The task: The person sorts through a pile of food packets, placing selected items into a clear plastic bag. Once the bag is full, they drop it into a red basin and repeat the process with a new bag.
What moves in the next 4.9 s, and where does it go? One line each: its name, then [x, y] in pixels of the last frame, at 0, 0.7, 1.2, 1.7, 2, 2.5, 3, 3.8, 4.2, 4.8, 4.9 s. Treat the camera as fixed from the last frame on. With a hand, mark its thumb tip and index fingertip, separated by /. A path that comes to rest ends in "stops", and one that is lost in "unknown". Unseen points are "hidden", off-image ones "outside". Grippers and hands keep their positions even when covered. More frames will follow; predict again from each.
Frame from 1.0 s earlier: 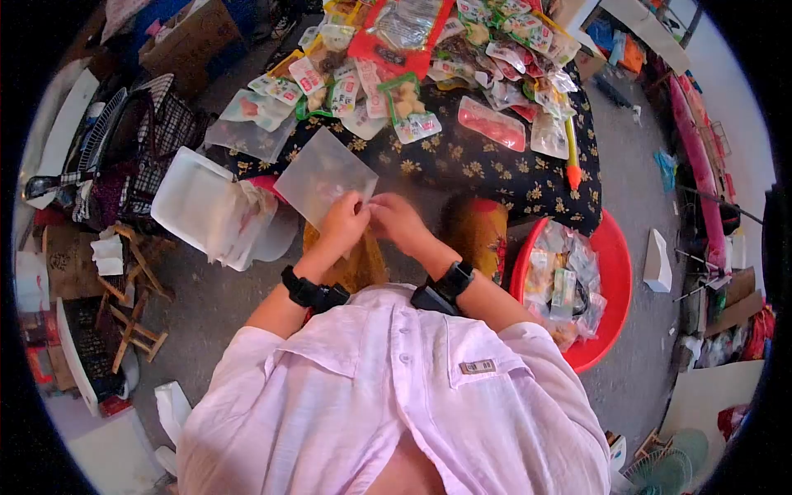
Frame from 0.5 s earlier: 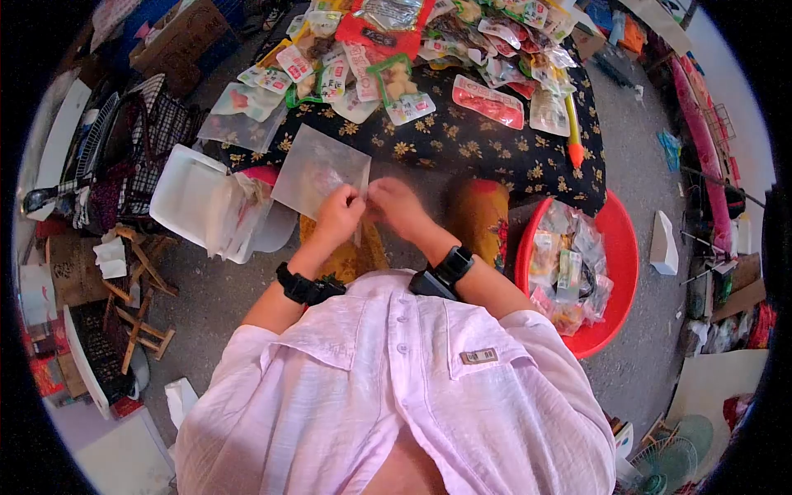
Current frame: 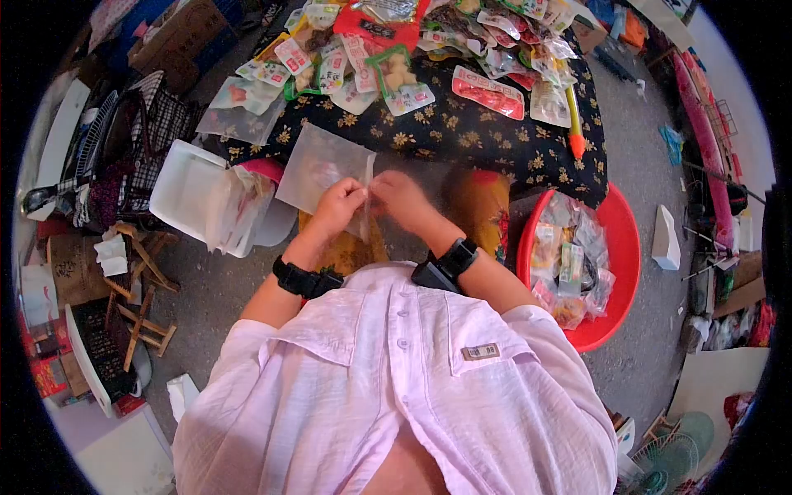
clear plastic zip bag: [325, 174] [333, 179] [302, 137] [334, 80] [345, 90] [355, 94] [389, 96] [412, 105] [416, 103] [421, 109] [421, 109]
green-edged snack packet with white label: [400, 80] [400, 80] [400, 80] [399, 92] [420, 110] [461, 110] [459, 139] [419, 105] [420, 95] stops
left hand: [364, 192]/[364, 198] [343, 184]/[342, 185] [291, 165]/[288, 139] [345, 102]/[348, 79] [393, 118]/[394, 111] [397, 117]/[396, 107] [424, 132]/[426, 111] [453, 134]/[459, 122] [404, 110]/[400, 96] [304, 86]/[302, 76] [300, 78]/[296, 69]
right hand: [372, 186]/[370, 191] [379, 187]/[379, 189] [386, 118]/[397, 110] [401, 124]/[410, 98] [430, 117]/[445, 103] [478, 123]/[483, 120] [480, 129]/[480, 122] [457, 137]/[447, 131] [466, 125]/[464, 115] [479, 133]/[479, 127] [478, 133]/[478, 127]

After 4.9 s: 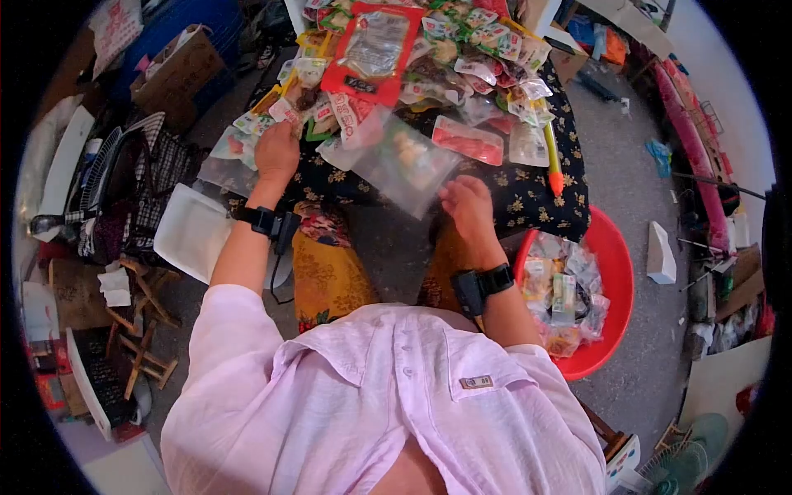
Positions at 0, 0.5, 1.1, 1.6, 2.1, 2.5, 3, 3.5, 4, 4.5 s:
clear plastic zip bag: [403, 165] [416, 168] [406, 159] [408, 163] [408, 165] [404, 166] [406, 165] [429, 200] [456, 278] [562, 294]
green-edged snack packet with white label: [309, 121] [396, 156] [492, 205] [471, 197] [419, 176] [397, 173] [398, 172] hidden hidden hidden
left hand: [292, 137]/[288, 127] [375, 160]/[380, 146] [447, 217]/[447, 189] [429, 191]/[424, 188] [433, 203]/[432, 196] [429, 210]/[430, 200] [419, 217]/[425, 203] [400, 194]/[405, 182] [445, 269]/[459, 257] [382, 248]/[383, 242]
right hand: [456, 184]/[457, 177] [456, 189]/[450, 181] [509, 213]/[505, 199] [483, 198]/[479, 184] [455, 185]/[447, 187] [431, 186]/[426, 190] [458, 168]/[463, 157] [486, 169]/[477, 165] [481, 288]/[487, 280] [574, 309]/[574, 304]

